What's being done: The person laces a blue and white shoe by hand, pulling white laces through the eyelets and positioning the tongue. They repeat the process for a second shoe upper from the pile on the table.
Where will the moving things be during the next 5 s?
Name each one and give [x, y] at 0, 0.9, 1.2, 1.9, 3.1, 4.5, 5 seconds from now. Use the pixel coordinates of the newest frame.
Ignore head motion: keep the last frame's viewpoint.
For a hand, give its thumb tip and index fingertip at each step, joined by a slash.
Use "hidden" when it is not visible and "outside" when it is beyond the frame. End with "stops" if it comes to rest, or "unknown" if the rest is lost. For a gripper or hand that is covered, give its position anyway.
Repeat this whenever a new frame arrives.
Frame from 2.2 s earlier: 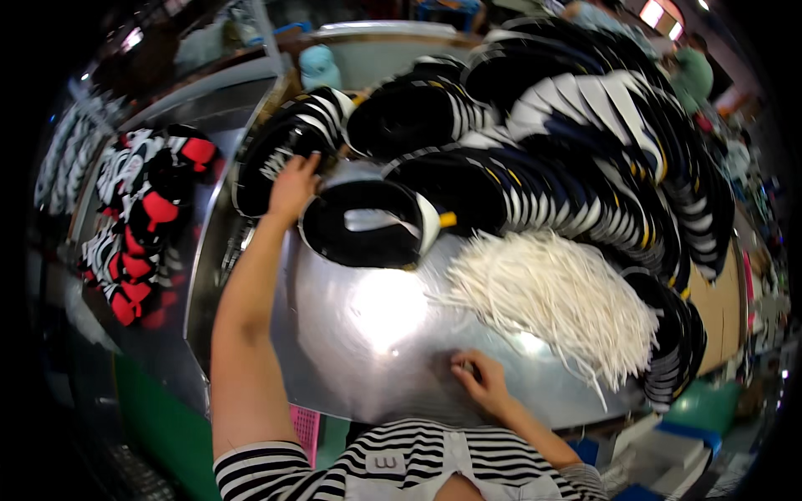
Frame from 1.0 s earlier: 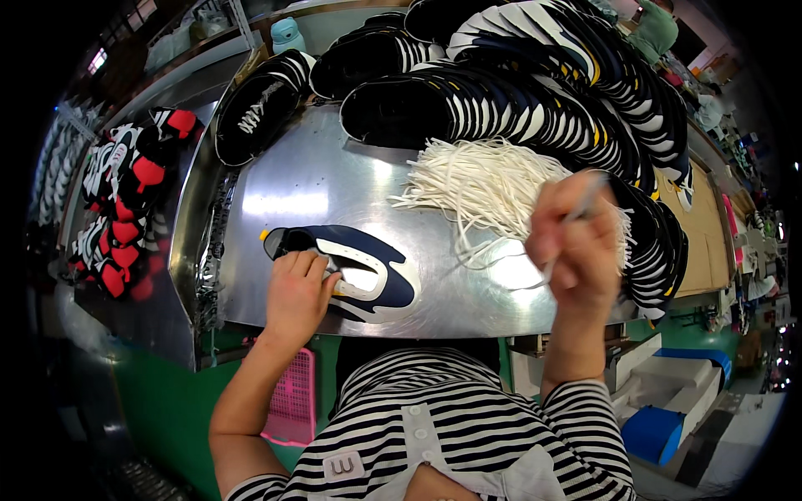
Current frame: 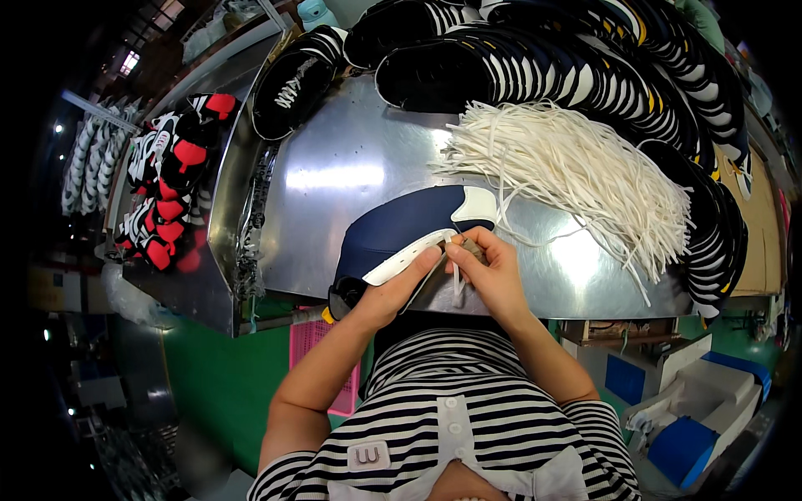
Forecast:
navy and white shoe upper: [407, 244] [409, 262] [401, 280] [400, 245] [419, 245] [416, 245] [411, 249]
white shoelace: [457, 276] [446, 284] [449, 303] [425, 281] [483, 310] [470, 230] [464, 233]
small lacing awl: [472, 250] [479, 271] hidden hidden [523, 311] [490, 275] [467, 269]
left hand: [436, 248]/[451, 249] [433, 260]/[439, 266] [457, 267]/[467, 238] [411, 245]/[417, 236] [427, 278]/[425, 259] [460, 250]/[444, 252] [452, 276]/[460, 256]
right hand: [449, 249]/[448, 252] [461, 269]/[458, 263] [442, 259]/[444, 248] [446, 246]/[470, 213] [494, 321]/[494, 306] [483, 275]/[486, 274] [464, 267]/[478, 255]

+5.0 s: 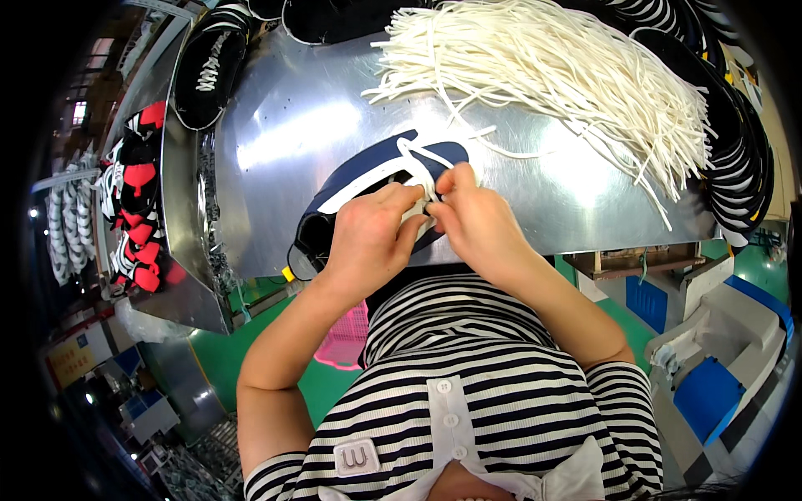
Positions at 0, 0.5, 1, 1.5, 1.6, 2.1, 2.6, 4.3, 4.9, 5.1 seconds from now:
navy and white shoe upper: [373, 194] [375, 201] [371, 187] [379, 170] [394, 178] [406, 179] [427, 176] [399, 175] [404, 177] [405, 179]
white shoelace: [424, 165] [460, 256] [432, 244] [417, 223] [398, 207] [427, 244] [333, 189] [445, 207] [444, 214] [444, 216]
small lacing awl: [436, 208] [519, 158] [486, 157] [496, 162] [512, 163] [522, 167] [539, 169] [465, 188] stops
left hand: [419, 221]/[422, 196] [399, 254]/[418, 233] [414, 215]/[418, 216] [360, 187]/[357, 186] [294, 181]/[288, 166] [368, 286]/[368, 286] [171, 211]/[167, 210] [427, 183]/[431, 189] [426, 190]/[422, 179] [424, 195]/[422, 185]
right hand: [432, 207]/[447, 189] [479, 186]/[498, 153] [443, 175]/[469, 147] [454, 168]/[477, 152] [472, 170]/[492, 150] [489, 172]/[512, 153] [503, 170]/[522, 160] [448, 193]/[451, 191] [463, 193]/[468, 190] [459, 190]/[465, 185]

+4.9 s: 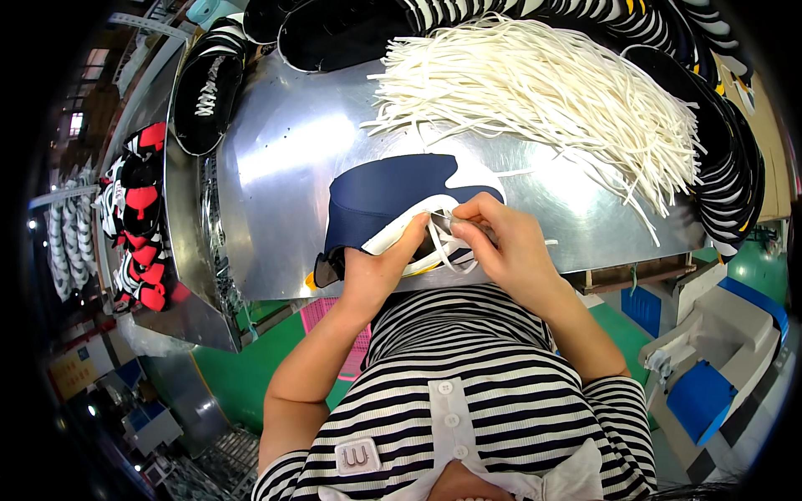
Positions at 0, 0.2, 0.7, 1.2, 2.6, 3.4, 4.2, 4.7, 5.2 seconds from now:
navy and white shoe upper: [403, 210] [404, 212] [405, 219] [414, 233] [407, 224] [414, 225] [424, 203] stops
white shoelace: [441, 245] [441, 246] [453, 248] [370, 243] [459, 246] [474, 230] [469, 215] [453, 211] [457, 212]
small lacing awl: [466, 224] [464, 222] [469, 176] [453, 168] [465, 205] [497, 175] [493, 239] [480, 209] [489, 256]
left hand: [424, 223]/[420, 212] [422, 227]/[420, 217] [424, 231]/[426, 231] [216, 307]/[218, 303] [443, 223]/[403, 165] [424, 333]/[452, 280] [433, 250]/[428, 239] [445, 250]/[433, 224] [447, 245]/[435, 225]
right hand: [458, 226]/[463, 223] [454, 224]/[460, 218] [462, 180]/[459, 175] [447, 172]/[452, 163] [449, 215]/[455, 212] [471, 179]/[472, 179] [460, 252]/[462, 253] [456, 210]/[463, 201] [472, 256]/[482, 247]

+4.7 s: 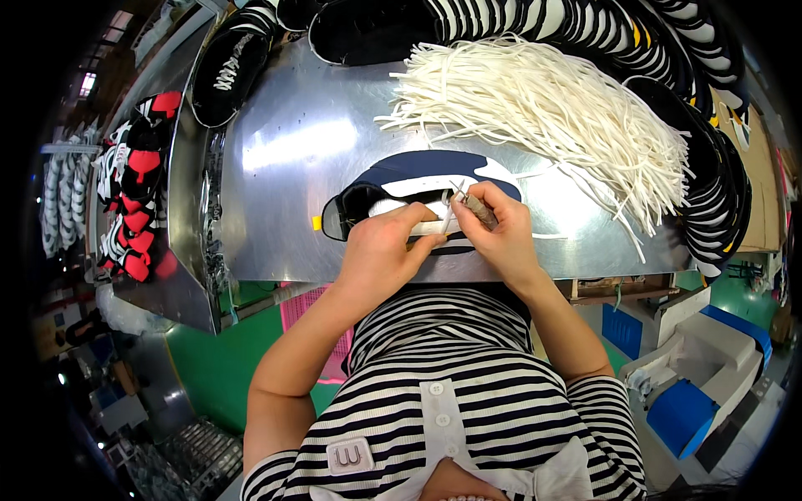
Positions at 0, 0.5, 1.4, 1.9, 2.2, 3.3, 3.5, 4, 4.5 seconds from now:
navy and white shoe upper: [422, 197] [421, 198] [426, 222] [404, 226] [381, 235] [393, 201] [389, 202] [382, 177] [389, 173]
white shoelace: [451, 207] [455, 208] [440, 221] [431, 230] [421, 245] [425, 211] [424, 203] [415, 195] [435, 195]
small lacing awl: [476, 207] [481, 254] [467, 208] [456, 177] [425, 211] [469, 229] [486, 214] [454, 319] [458, 253]
left hand: [439, 243]/[430, 218] [442, 239]/[432, 218] [439, 267]/[437, 261] [424, 272]/[410, 226] [411, 237]/[384, 202] [384, 220]/[382, 194] [391, 249]/[375, 203] [403, 218]/[397, 206] [411, 226]/[410, 206]
right hand: [454, 206]/[461, 199] [465, 252]/[475, 245] [463, 235]/[452, 228] [442, 177]/[435, 164] [406, 223]/[404, 211] [463, 242]/[473, 227] [466, 223]/[477, 210] [448, 310]/[440, 297] [427, 262]/[433, 259]

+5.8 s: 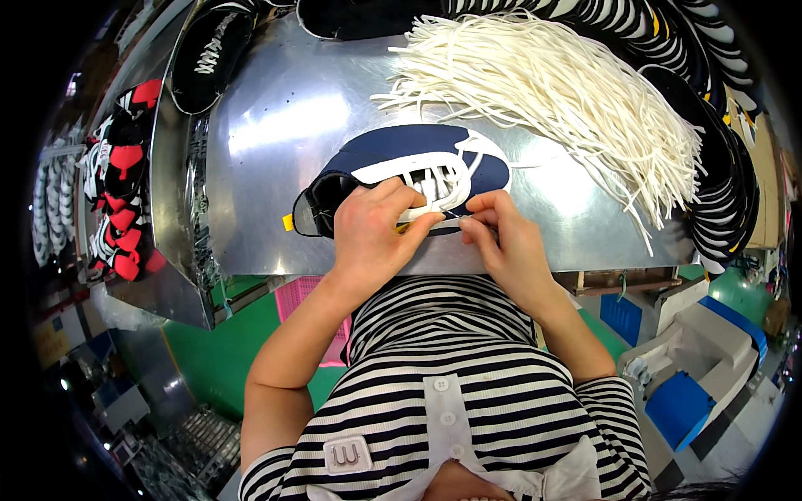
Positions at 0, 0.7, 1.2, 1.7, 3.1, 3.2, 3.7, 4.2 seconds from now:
navy and white shoe upper: [403, 179] [387, 195] [395, 198] [376, 215] [372, 205] [374, 205] [374, 206] [371, 196]
white shoelace: [445, 185] [424, 231] [432, 215] [405, 221] [415, 214] [416, 215] [415, 219] hidden
small lacing awl: [476, 223] [413, 217] [425, 199] [438, 180] [444, 199] [437, 196] [438, 199] hidden
left hand: [438, 218]/[419, 207] [411, 246]/[415, 237] [418, 249]/[414, 238] [386, 211]/[345, 172] [403, 204]/[375, 177] [401, 205]/[375, 177] [394, 209]/[372, 183] [375, 209]/[371, 185]
right hand: [464, 223]/[475, 209] [442, 237]/[422, 218] [540, 58]/[522, 37] [404, 198]/[400, 188] [430, 201]/[438, 193] [427, 200]/[435, 192] [425, 203]/[431, 190] [381, 206]/[373, 167]

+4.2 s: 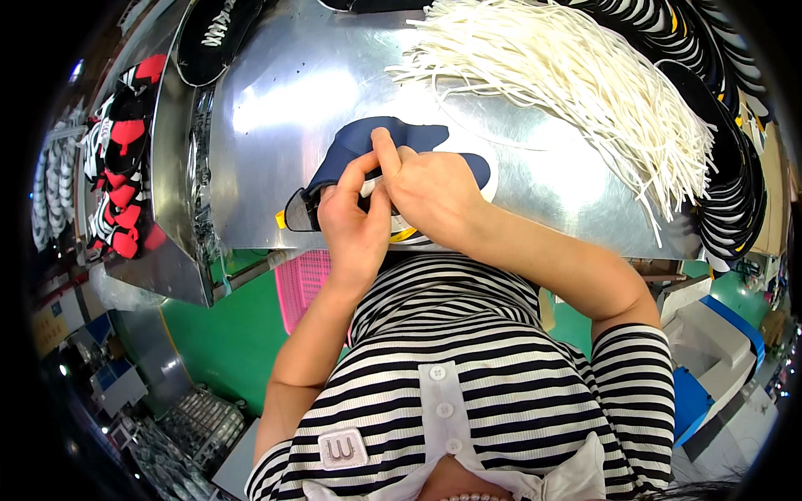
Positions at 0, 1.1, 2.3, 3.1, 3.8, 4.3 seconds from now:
navy and white shoe upper: [382, 169] [402, 167] [414, 160] [424, 161] [433, 155] [423, 172]
white shoelace: hidden [440, 175] [439, 168] [454, 163] [462, 162] [464, 180]
small lacing awl: hidden [472, 151] [464, 228] [481, 195] [491, 173] [497, 158]
left hand: [386, 182]/[382, 157] [419, 172]/[395, 124] [414, 198]/[400, 151] [441, 202]/[424, 182] [442, 208]/[445, 182] [436, 227]/[429, 209]
right hand: [391, 179]/[385, 139] [459, 155]/[462, 133] [441, 229]/[424, 206] [445, 195]/[449, 184] [450, 198]/[462, 199] [476, 166]/[482, 156]

